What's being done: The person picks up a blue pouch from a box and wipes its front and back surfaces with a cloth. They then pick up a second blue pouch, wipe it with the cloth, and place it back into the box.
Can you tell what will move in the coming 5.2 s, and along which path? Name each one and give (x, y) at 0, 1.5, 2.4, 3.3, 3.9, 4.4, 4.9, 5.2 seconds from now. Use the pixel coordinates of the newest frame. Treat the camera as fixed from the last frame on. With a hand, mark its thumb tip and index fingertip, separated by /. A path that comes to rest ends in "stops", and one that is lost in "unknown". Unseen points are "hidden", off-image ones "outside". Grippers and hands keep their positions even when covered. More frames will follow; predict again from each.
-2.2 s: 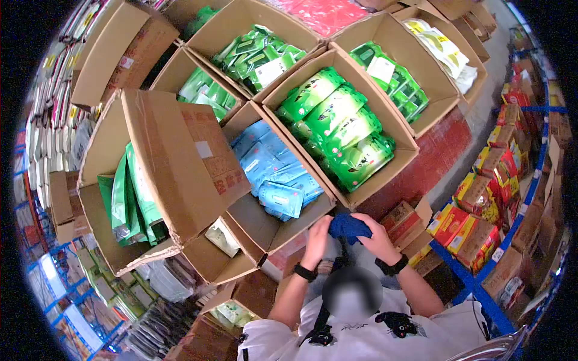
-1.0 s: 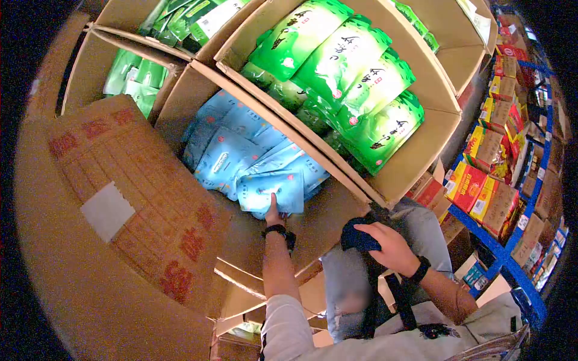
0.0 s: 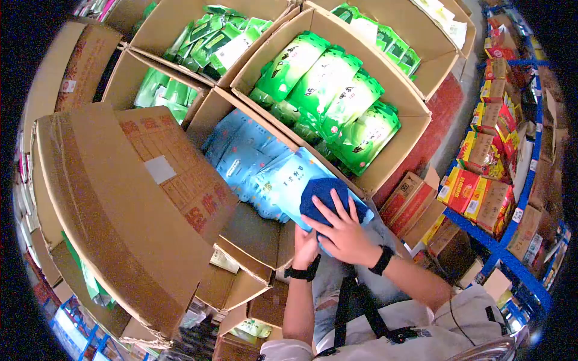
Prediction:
dark blue cloth: (327, 204) (339, 193) hidden hidden hidden (379, 160) (319, 189) (345, 139)
light blue pouch: (309, 188) (320, 187) hidden hidden hidden (337, 179) (335, 169) (333, 180)
left hand: (320, 220)/(312, 205) (339, 231)/(324, 202) (250, 249)/(288, 215) (294, 255)/(287, 241) (295, 221)/(289, 211) (326, 211)/(323, 207) (311, 210)/(316, 213) (306, 205)/(312, 214)
right hand: (322, 238)/(307, 219) (337, 192)/(333, 176) unknown

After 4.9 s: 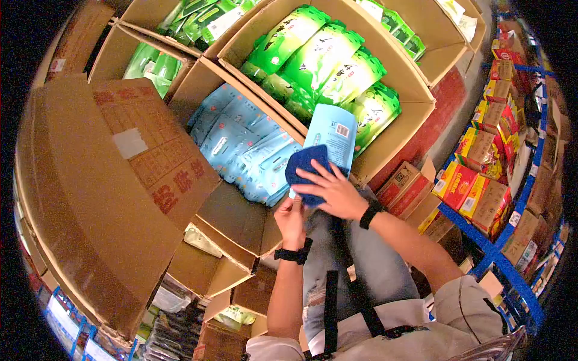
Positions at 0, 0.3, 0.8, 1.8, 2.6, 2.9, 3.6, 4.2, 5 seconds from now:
dark blue cloth: (308, 171) (340, 118) (302, 168) (335, 157) (317, 132) (329, 127) (341, 136) (341, 139) (386, 126)
light blue pouch: (327, 149) (324, 161) (326, 148) (312, 171) (312, 177) (311, 179) (316, 182) (318, 179) (335, 176)
left hand: (299, 194)/(304, 197) (293, 188)/(299, 198) (291, 197)/(296, 194) (302, 199)/(305, 192) (304, 198)/(301, 189) (298, 194)/(293, 185) (350, 339)/(363, 329) (329, 200)/(321, 175) (322, 205)/(320, 185)
right hand: (319, 202)/(298, 185) (328, 137)/(331, 113) (317, 197)/(295, 179) (325, 180)/(335, 149) (304, 150)/(302, 124) (328, 137)/(333, 116) (339, 149)/(342, 128) (340, 152)/(342, 130) (407, 127)/(392, 113)

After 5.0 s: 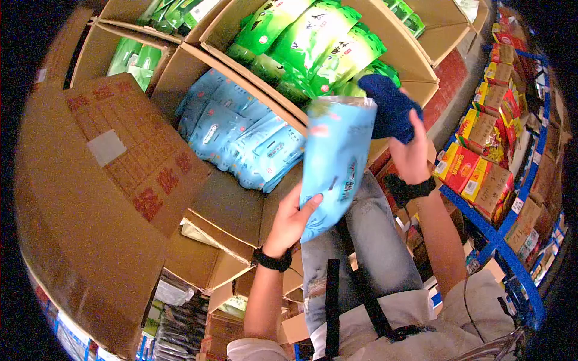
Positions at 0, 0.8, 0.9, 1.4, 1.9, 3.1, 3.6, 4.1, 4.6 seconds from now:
dark blue cloth: (390, 108) (310, 119) (317, 107) (317, 121) (345, 137) (345, 168) (334, 141) (340, 180) (338, 178)
light blue pouch: (334, 164) (318, 159) (320, 154) (323, 161) (328, 157) (334, 139) (327, 144) (320, 148) (280, 186)
left hand: (321, 197)/(318, 174) (304, 179)/(298, 159) (310, 180)/(300, 157) (318, 188)/(306, 166) (324, 186)/(314, 165) (323, 169)/(324, 156) (323, 177)/(320, 162) (292, 178)/(296, 169) (242, 209)/(242, 211)
right hand: (413, 110)/(396, 93) (319, 149)/(299, 119) (317, 138)/(306, 104) (318, 151)/(308, 121) (340, 157)/(353, 133) (336, 189)/(336, 162) (325, 146)/(324, 119) (349, 203)/(331, 180) (345, 186)/(336, 165)

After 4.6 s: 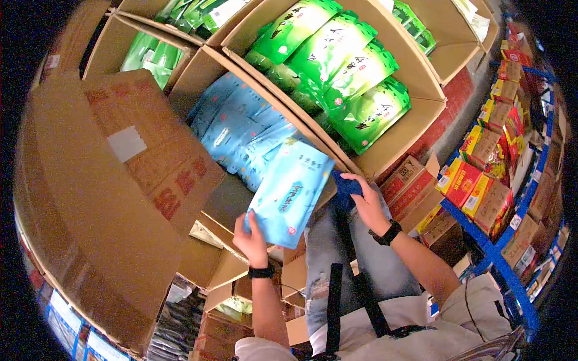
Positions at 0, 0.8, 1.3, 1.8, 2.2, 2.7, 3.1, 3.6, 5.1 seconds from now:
dark blue cloth: (347, 188) (327, 183) (329, 180) (326, 183) (338, 182) (402, 145) (324, 176) (358, 126) (342, 108)
light blue pouch: (291, 192) (257, 137) stops
light blue pouch: (284, 162) (284, 162) (289, 162) (279, 157) (271, 187) (337, 154) (339, 151) (332, 159) (326, 162)
left hand: (253, 212)/(253, 213) (256, 168)/(250, 160) (279, 179)/(273, 182) (271, 174)/(271, 178) (279, 196)/(282, 196) (326, 186)/(327, 187) (316, 197)/(322, 197) (312, 196)/(316, 198) (286, 188)/(288, 183)
right hand: (352, 196)/(346, 176) (334, 192)/(326, 175) (336, 188)/(325, 171) (333, 191)/(322, 174) (345, 186)/(341, 170) (404, 147)/(401, 132) (346, 193)/(327, 184) (370, 142)/(362, 118) (339, 121)/(332, 116)

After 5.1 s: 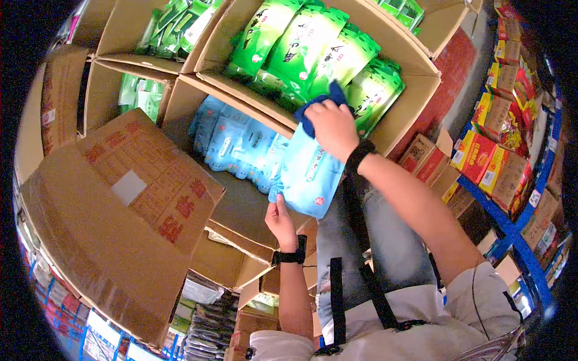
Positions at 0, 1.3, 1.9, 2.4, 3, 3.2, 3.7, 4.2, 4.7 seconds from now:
dark blue cloth: (321, 108) (322, 170) (302, 182) (348, 148) (348, 154) (352, 146) (302, 152) (332, 93) (327, 96)
light blue pouch: (310, 168) (317, 157) (315, 154) (311, 155) (311, 161) (309, 159) (301, 159) stops
left hand: (280, 195)/(283, 190) (297, 202)/(307, 202) (290, 200)/(296, 194) (302, 194)/(305, 190) (313, 203)/(317, 198) (310, 202)/(314, 197) (304, 201)/(306, 196) stops
right hand: (320, 123)/(313, 117) (323, 205)/(311, 175) (312, 205)/(295, 197) (346, 166)/(345, 150) (347, 142)/(354, 128) (352, 133)/(355, 118) (317, 176)/(299, 165) (323, 122)/(314, 111) (334, 120)/(320, 111)

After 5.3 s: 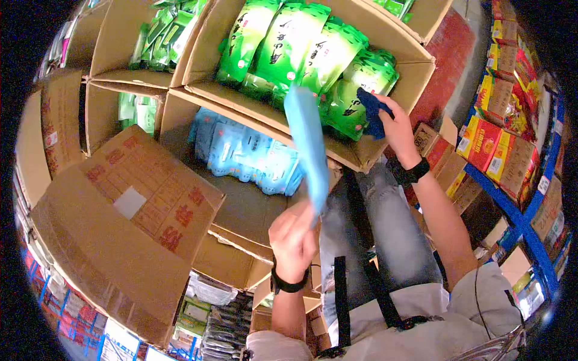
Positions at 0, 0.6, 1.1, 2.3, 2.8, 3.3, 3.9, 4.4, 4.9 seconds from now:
dark blue cloth: (373, 113) (322, 141) (314, 185) (317, 112) (308, 179) (307, 163) (341, 143) (334, 192) (359, 113)
light blue pouch: (307, 149) (312, 157) (314, 152) (312, 169) stops
left hand: (306, 213)/(313, 202) (298, 198)/(301, 182) (306, 202)/(310, 196) (300, 211)/(307, 220) (297, 211)/(305, 204) (292, 213)/(300, 203) (292, 211)/(300, 201) (304, 209)/(309, 200) (304, 211)/(309, 203)
right hand: (380, 111)/(374, 97) (332, 161)/(318, 150) (325, 208)/(305, 201) (322, 131)/(313, 126) (322, 203)/(307, 188) (323, 179)/(316, 163) (348, 177)/(347, 154) (343, 214)/(332, 200) (360, 118)/(365, 105)

